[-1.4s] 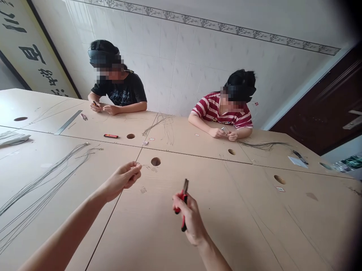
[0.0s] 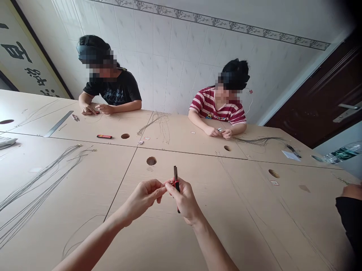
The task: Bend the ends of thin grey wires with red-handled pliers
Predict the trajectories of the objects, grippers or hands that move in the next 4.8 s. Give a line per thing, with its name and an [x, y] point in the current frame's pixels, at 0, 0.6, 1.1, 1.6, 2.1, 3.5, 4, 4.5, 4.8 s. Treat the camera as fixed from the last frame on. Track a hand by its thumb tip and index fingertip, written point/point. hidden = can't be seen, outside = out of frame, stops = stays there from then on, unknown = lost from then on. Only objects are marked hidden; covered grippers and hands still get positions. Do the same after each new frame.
red-handled pliers: [176, 186] [179, 190] [177, 187] [179, 187] [179, 186] hidden hidden hidden [281, 187]
thin grey wire: [90, 220] [94, 219] [91, 220] [94, 219] [96, 221] hidden hidden hidden [213, 228]
thin grey wire: [76, 244] [84, 238] [83, 238] [84, 237] [88, 235] hidden hidden [17, 218] [56, 195]
left hand: [168, 186]/[161, 198] [167, 181]/[164, 192] [167, 184]/[163, 197] [165, 180]/[163, 192] [160, 175]/[159, 182] unknown

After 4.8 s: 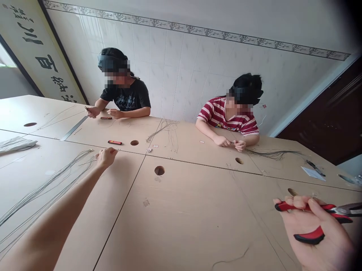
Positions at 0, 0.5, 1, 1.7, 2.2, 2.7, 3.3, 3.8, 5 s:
red-handled pliers: [317, 218] [247, 191] [208, 177] [202, 177] [204, 178] [207, 178] [209, 175] [208, 176] [214, 174]
thin grey wire: [232, 260] [241, 253] [198, 194] [192, 193] [193, 195] [195, 195] [197, 194] [199, 192] [200, 172]
thin grey wire: [65, 199] [69, 202] [94, 187] stops
left hand: [119, 153]/[115, 153] [123, 144]/[120, 141] [196, 166]/[199, 172] [193, 169]/[192, 177] [194, 171]/[194, 178] [192, 169]/[190, 178] [194, 167]/[190, 175] [193, 164]/[190, 172] [198, 166]/[197, 173]
right hand: [306, 199]/[307, 206] [235, 182]/[236, 187] [197, 175]/[199, 183] [192, 177]/[195, 184] [194, 180]/[197, 185] [196, 178]/[199, 186] [198, 175]/[198, 179] [197, 175]/[196, 178] [202, 172]/[201, 177]

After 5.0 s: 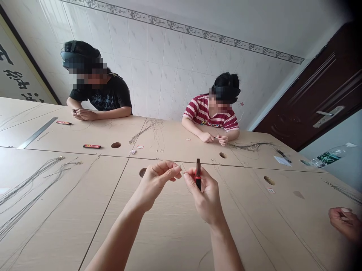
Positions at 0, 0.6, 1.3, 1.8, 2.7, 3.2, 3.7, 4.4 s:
red-handled pliers: [198, 175] [202, 174] [202, 175] [195, 180] [212, 172] [188, 175] [191, 169] [167, 200]
thin grey wire: [184, 173] [188, 175] [189, 192] [187, 186] [140, 200] [148, 216] [165, 168] [131, 216]
left hand: [181, 167]/[181, 175] [190, 171]/[190, 179] [181, 172]/[179, 179] [178, 180]/[187, 172] [133, 171]/[129, 176] [175, 177]/[182, 184] [134, 168]/[131, 201] [112, 149]/[113, 131]
right hand: [186, 174]/[185, 179] [190, 172]/[189, 176] [191, 172]/[191, 179] [185, 179]/[188, 186] [201, 172]/[203, 179] [180, 175]/[183, 181] [181, 167]/[181, 175] [151, 205]/[156, 211]

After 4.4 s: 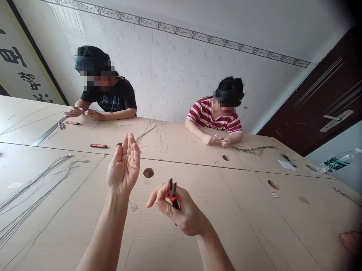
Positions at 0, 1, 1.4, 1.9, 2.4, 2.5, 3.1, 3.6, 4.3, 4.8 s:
red-handled pliers: [173, 196] [210, 174] [213, 172] [214, 170] [200, 172] [191, 174] [177, 182] [187, 178] stops
thin grey wire: [139, 211] [143, 210] [193, 192] [202, 203] [172, 229] [168, 215] [154, 185] [162, 201] [155, 210] [154, 211]
left hand: [121, 148]/[123, 131] [179, 179]/[180, 200] [193, 201]/[189, 234] [210, 212]/[202, 243] [168, 196]/[172, 239] [142, 165]/[156, 186] [136, 145]/[151, 143] [176, 162]/[174, 180] [173, 171]/[173, 177] [171, 173]/[174, 174]
right hand: [158, 200]/[163, 207] [201, 168]/[199, 176] [206, 165]/[203, 171] [207, 164]/[205, 170] [195, 164]/[192, 170] [187, 166]/[185, 173] [168, 177]/[169, 182] [180, 173]/[181, 176] stops

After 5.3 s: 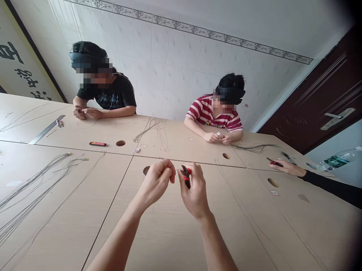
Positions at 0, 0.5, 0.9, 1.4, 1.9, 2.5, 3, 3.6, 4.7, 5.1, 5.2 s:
thin grey wire: [153, 209] [153, 209] [153, 208] [152, 209] [152, 206] [158, 205] [156, 206] [157, 207] [159, 206] stops
left hand: [167, 173]/[172, 177] [170, 171]/[170, 177] [171, 171]/[170, 179] [172, 173]/[169, 179] [169, 171]/[167, 177] [174, 168]/[172, 176] [174, 170]/[172, 179] [173, 173]/[171, 179] [173, 166]/[171, 174] stops

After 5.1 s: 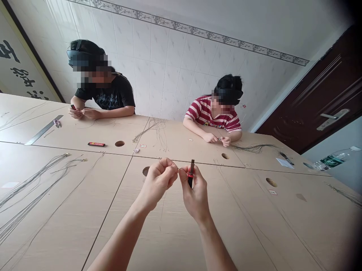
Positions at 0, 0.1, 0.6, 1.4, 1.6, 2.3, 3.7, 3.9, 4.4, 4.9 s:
red-handled pliers: [191, 174] [191, 174] [194, 174] [189, 182] [184, 180] [180, 177] [186, 174] [186, 175] [183, 176] [179, 180]
thin grey wire: [162, 206] [162, 206] [160, 207] [154, 204] [153, 203] [157, 204] [163, 206] [164, 205] [170, 177] [162, 179]
left hand: [174, 168]/[171, 175] [174, 168]/[170, 174] [174, 169]/[172, 176] [168, 166]/[166, 172] [168, 164]/[165, 171] [172, 164]/[169, 172] [180, 171]/[170, 180] [182, 169]/[168, 181] [177, 172]/[179, 180] [171, 177]/[174, 186]
right hand: [181, 169]/[181, 175] [181, 170]/[182, 175] [184, 171]/[185, 177] [188, 177]/[181, 171] [178, 193]/[176, 176] [180, 189]/[176, 177] [186, 183]/[183, 181] [187, 184]/[184, 181] [184, 187]/[179, 181] [180, 191]/[176, 187]

